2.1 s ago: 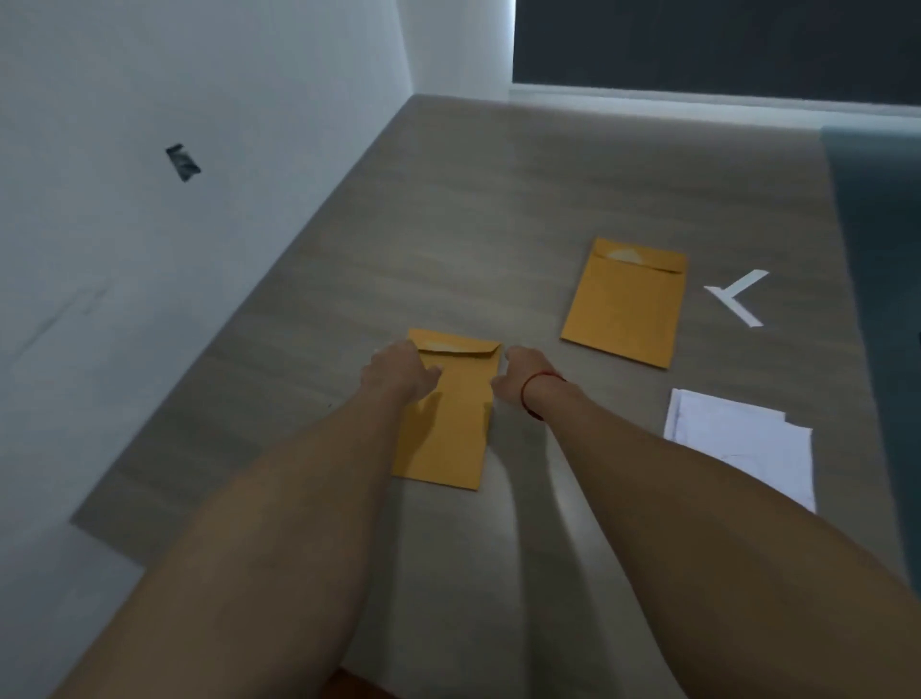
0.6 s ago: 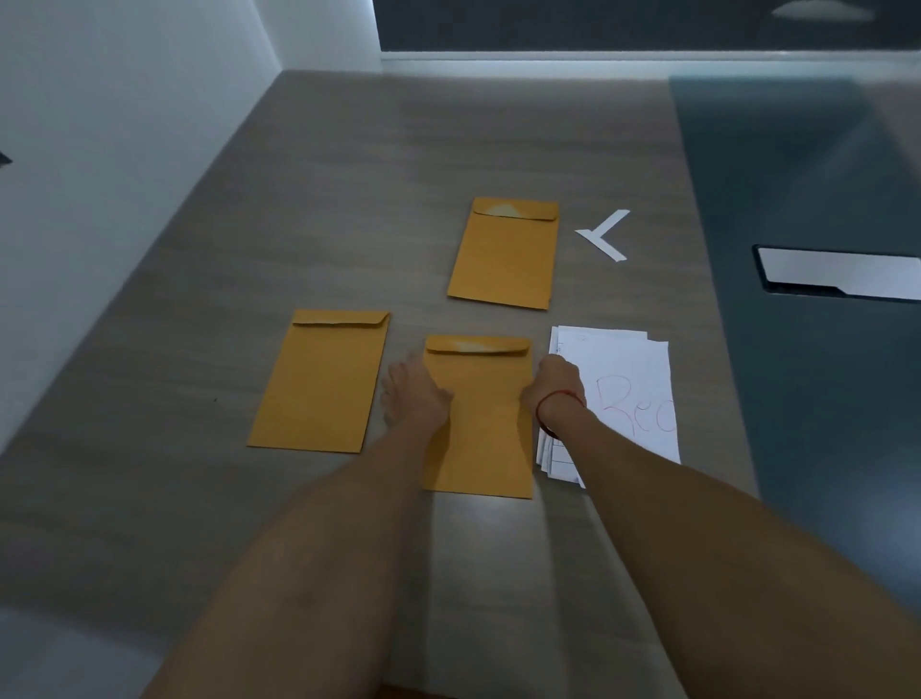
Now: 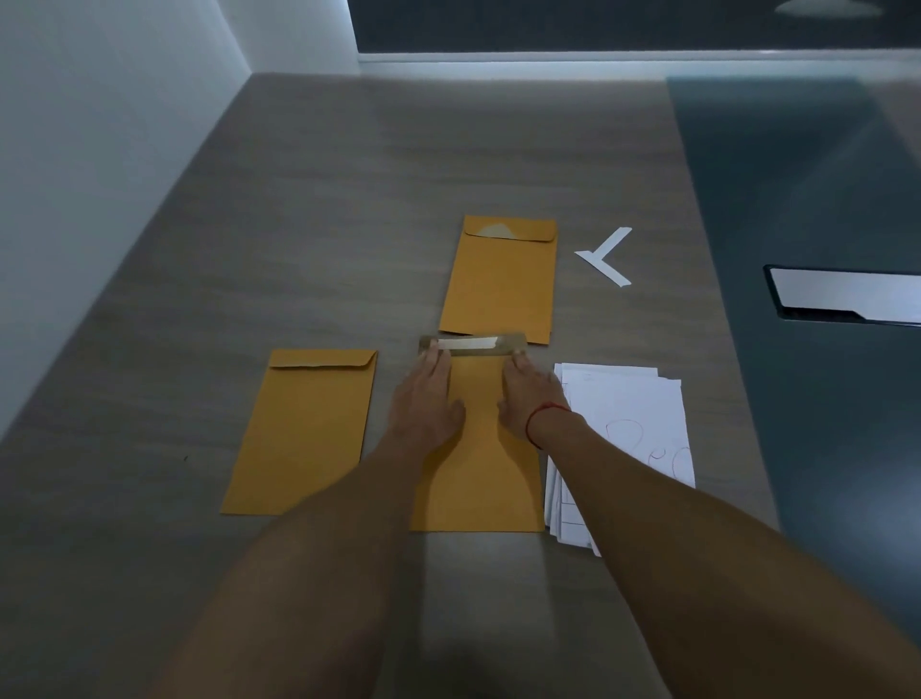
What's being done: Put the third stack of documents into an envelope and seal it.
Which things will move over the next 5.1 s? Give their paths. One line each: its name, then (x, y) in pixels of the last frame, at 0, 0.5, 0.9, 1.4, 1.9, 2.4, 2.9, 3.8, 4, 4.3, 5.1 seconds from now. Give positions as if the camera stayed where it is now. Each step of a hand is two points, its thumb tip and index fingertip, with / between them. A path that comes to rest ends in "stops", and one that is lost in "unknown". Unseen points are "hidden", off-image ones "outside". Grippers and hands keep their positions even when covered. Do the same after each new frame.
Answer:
yellow paper envelope: (478, 438) (478, 446) (498, 466) stops
stack of papers with red handwriting: (627, 437) (627, 437) (615, 465) (629, 476) (631, 478) (635, 480) (638, 477) (639, 479) (640, 490) stops
left hand: (461, 396)/(443, 344) (466, 405)/(454, 356) (536, 415)/(528, 398) (625, 470)/(555, 420) (614, 467)/(574, 423) (621, 456)/(586, 423) (611, 430)/(587, 401) (639, 438)/(592, 406) (651, 459)/(601, 424) (645, 474)/(596, 426) (646, 474)/(591, 423)
right hand: (506, 396)/(507, 354) (515, 398)/(509, 376) (628, 412)/(639, 377) (647, 464)/(694, 440) (646, 463)/(687, 441) (652, 455)/(684, 438) (658, 446)/(676, 424) (674, 436)/(671, 421) (671, 456)/(682, 432) (658, 464)/(696, 437) (667, 459)/(674, 446)

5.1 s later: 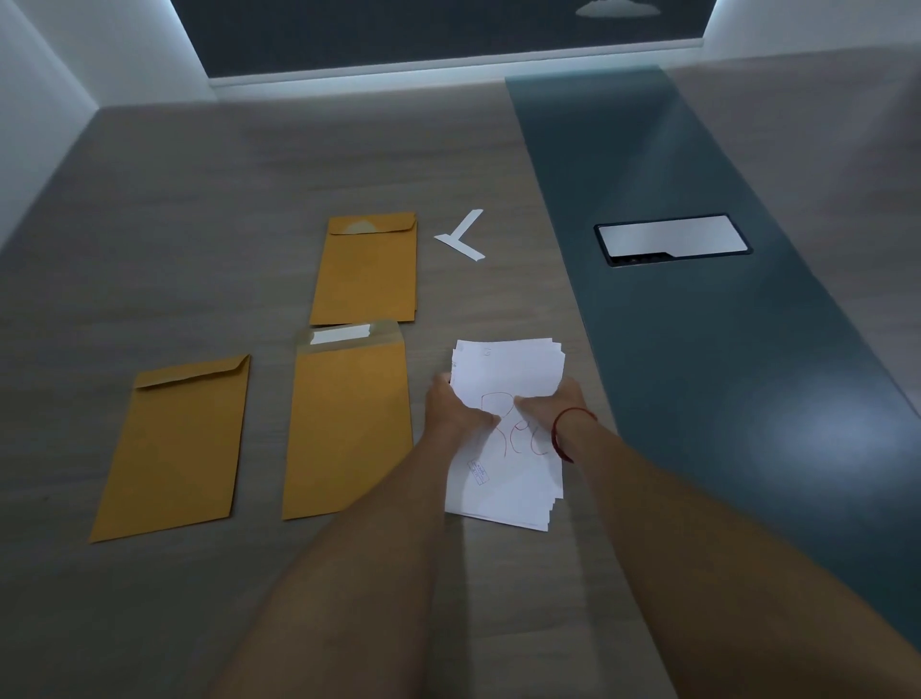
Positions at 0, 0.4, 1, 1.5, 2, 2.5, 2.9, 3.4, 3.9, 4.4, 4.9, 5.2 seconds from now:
yellow paper envelope: (348, 424) (348, 424) (348, 424) (348, 424) (323, 393) (325, 395) (324, 395) (327, 397) (332, 379) (325, 366) (323, 358) (331, 359)
stack of papers with red handwriting: (505, 432) (497, 401) (393, 341) (346, 316) (364, 251) (374, 254) (377, 256) (374, 260) (371, 259) (350, 274) (360, 281) (355, 282)
left hand: (503, 415)/(457, 382) (478, 358)/(462, 361) (362, 327)/(339, 312) (313, 307)/(296, 301) (346, 377)/(335, 350) (345, 381)/(339, 348) (347, 382)/(338, 352) (345, 380)/(341, 358) (339, 351)/(340, 345) (344, 324)/(331, 332) (340, 318)/(333, 324) (344, 313)/(339, 324)
right hand: (518, 397)/(526, 386) (510, 360)/(517, 354) (413, 337)/(418, 330) (376, 319)/(382, 307) (385, 269)/(395, 256) (387, 277)/(402, 268) (390, 277)/(405, 269) (385, 285)/(401, 276) (390, 282)/(398, 271) (383, 292)/(389, 278) (384, 291)/(394, 279) (374, 294)/(385, 280)

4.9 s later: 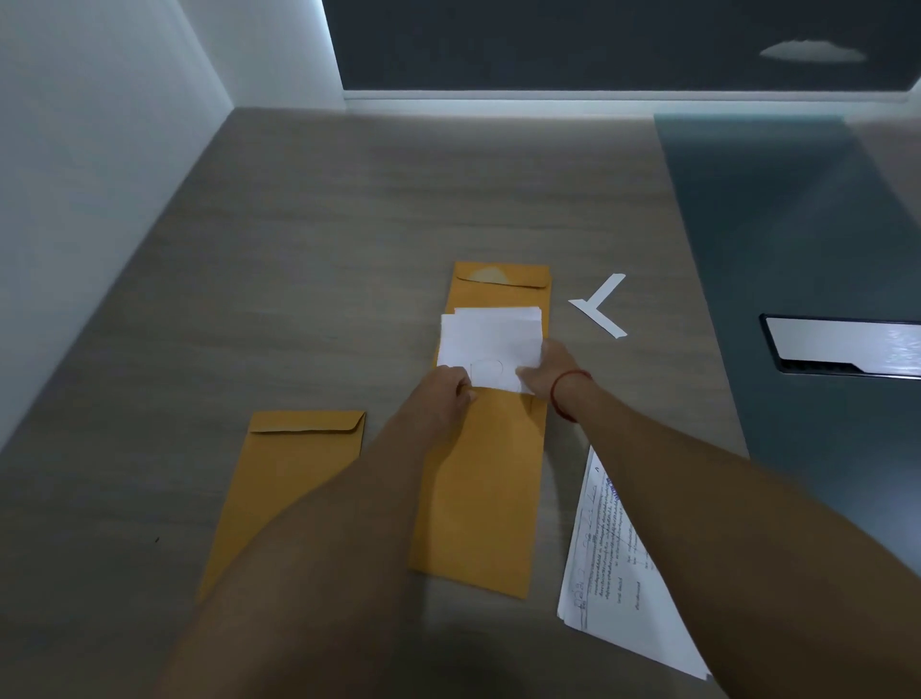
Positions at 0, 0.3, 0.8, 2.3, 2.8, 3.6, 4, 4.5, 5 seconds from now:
yellow paper envelope: (482, 484) (487, 482) (482, 478) (487, 505) (486, 507) (484, 508) (482, 505) (482, 505) (494, 513)
white adhesive backing strip: hidden hidden hidden (474, 398) (470, 398) (469, 399) (468, 398) (569, 349) (568, 349)
left hand: (468, 392)/(462, 401) (474, 388)/(465, 397) (469, 386)/(462, 395) (469, 427)/(445, 391) (468, 425)/(440, 386) (469, 427)/(437, 387) (474, 437)/(441, 391) (475, 441)/(445, 376) (468, 434)/(460, 425)
right hand: (519, 367)/(526, 349) (509, 371)/(518, 351) (522, 344)/(506, 341) (500, 406)/(506, 396) (491, 396)/(502, 394) (489, 398)/(502, 397) (492, 397)/(489, 392) (588, 361)/(587, 353) (534, 419)/(510, 412)

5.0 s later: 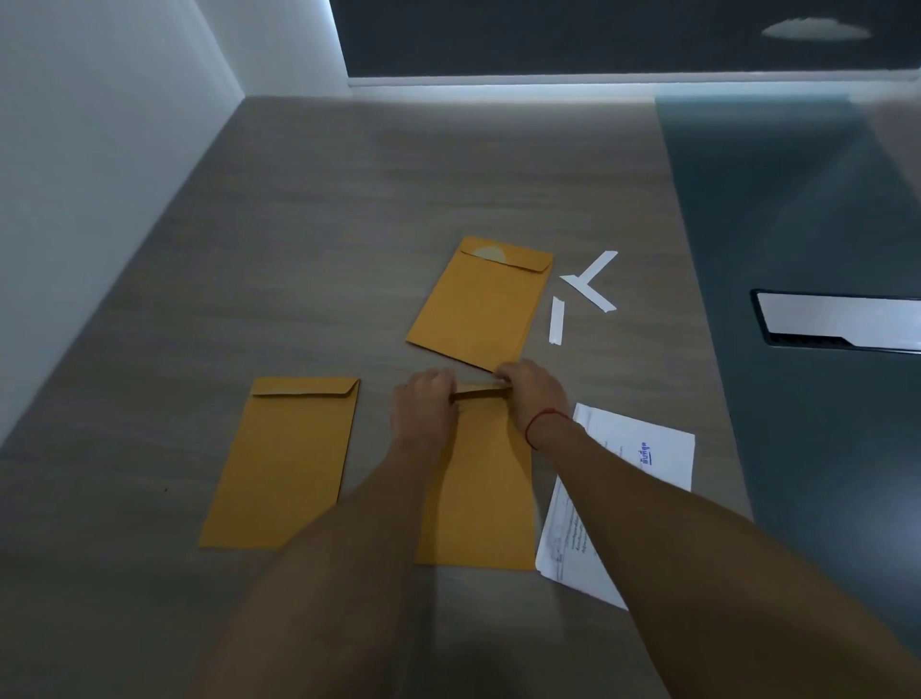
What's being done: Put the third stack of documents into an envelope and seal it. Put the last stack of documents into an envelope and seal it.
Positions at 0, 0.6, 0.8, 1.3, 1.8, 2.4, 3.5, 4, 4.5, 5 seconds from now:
yellow paper envelope: (481, 474) (476, 467) (469, 464) (470, 461) (490, 323) (487, 297) stops
yellow paper envelope: (285, 460) (285, 460) (285, 460) (285, 460) (285, 460) (285, 460) (324, 472) (456, 461) (479, 461) (478, 485)
left hand: (456, 396)/(449, 388) (442, 432)/(459, 395) (433, 435)/(419, 403) (461, 455)/(415, 443) (471, 294)/(434, 268) (373, 305)/(339, 297) (308, 446)/(271, 439) (434, 433)/(409, 408) (461, 419)/(444, 407) (485, 439)/(449, 373)
right hand: (520, 384)/(498, 377) (496, 435)/(473, 397) (519, 430)/(518, 404) (499, 442)/(515, 437) (515, 302)/(524, 309) (419, 304)/(443, 289) (354, 455)/(359, 455) (489, 443)/(513, 417) (505, 429)/(508, 408) (501, 436)/(525, 379)

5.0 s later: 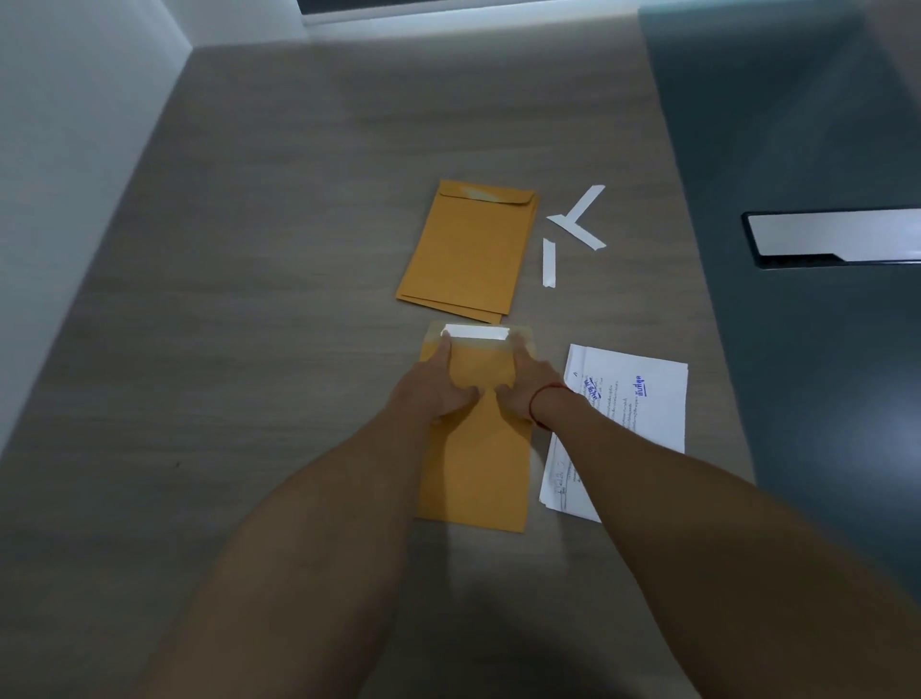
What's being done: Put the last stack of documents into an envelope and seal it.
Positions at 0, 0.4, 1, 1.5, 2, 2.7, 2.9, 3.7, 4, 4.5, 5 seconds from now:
yellow paper envelope: (479, 432) (486, 458) (486, 458) (486, 458) (486, 458) (474, 418) (477, 424) (468, 405) (469, 406) (477, 400) (480, 410)
stack of printed papers with blue signatures: (625, 421) (625, 421) (638, 468) (575, 370) (470, 289) (494, 242) (487, 261) (477, 277) (473, 281) (472, 294) (485, 316)
left hand: (483, 390)/(442, 328) (516, 370)/(494, 356) (620, 456)/(559, 398) (553, 330)/(521, 328) (415, 298)/(400, 289) (477, 386)/(467, 350) (470, 376)/(470, 351) (453, 331)/(454, 334) (459, 331)/(461, 336) (464, 329)/(467, 333) (469, 332)/(470, 339)
right hand: (499, 385)/(517, 327) (570, 358)/(583, 343) (630, 446)/(656, 447) (584, 353)/(591, 350) (521, 294)/(522, 279) (532, 281)/(533, 270) (527, 292)/(529, 278) (519, 310)/(515, 299) (510, 281)/(513, 271) (522, 276)/(510, 265) (528, 316)/(505, 319)

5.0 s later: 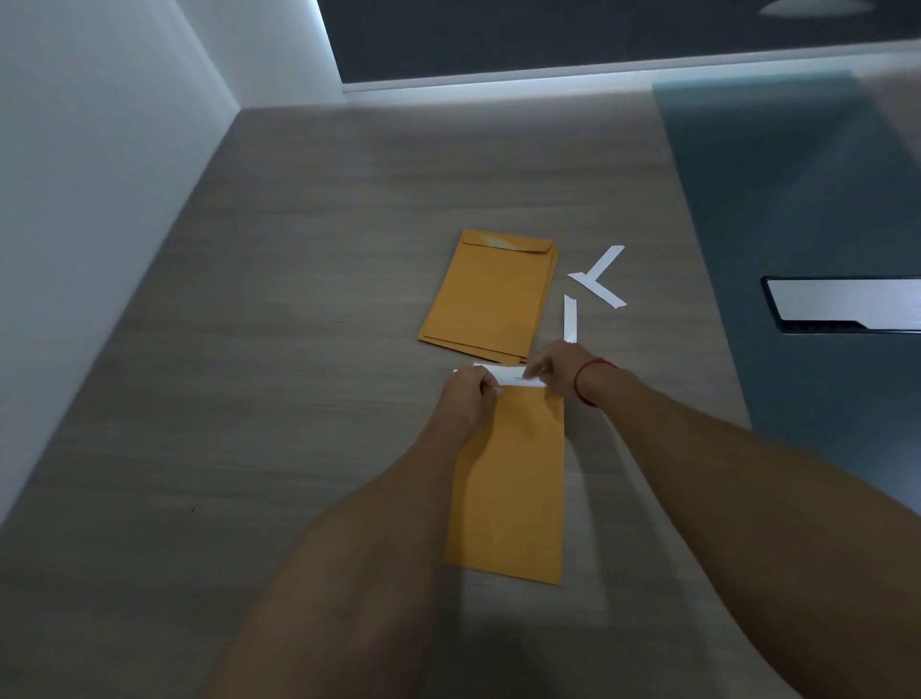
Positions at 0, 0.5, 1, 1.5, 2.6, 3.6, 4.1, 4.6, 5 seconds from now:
yellow paper envelope: (508, 477) (507, 481) (510, 486) (506, 484) (512, 488) (516, 526) (514, 532) (505, 551) (482, 465)
white adhesive backing strip: (499, 386) (499, 386) (499, 386) (501, 385) (544, 354) (600, 327) stops
left hand: (491, 387)/(492, 393) (497, 393)/(494, 395) (493, 418)/(466, 376) (492, 417)/(462, 371) (494, 418)/(458, 374) (476, 460)/(491, 422) (459, 469)/(473, 425) (487, 495)/(437, 474) (477, 413)/(436, 396)
right hand: (550, 373)/(526, 374) (535, 396)/(530, 401) (536, 396)/(540, 385) (525, 387)/(536, 383) (576, 359)/(566, 359) (535, 456)/(520, 420) (554, 457)/(541, 416) (528, 484)/(566, 457) (498, 409)/(529, 398)

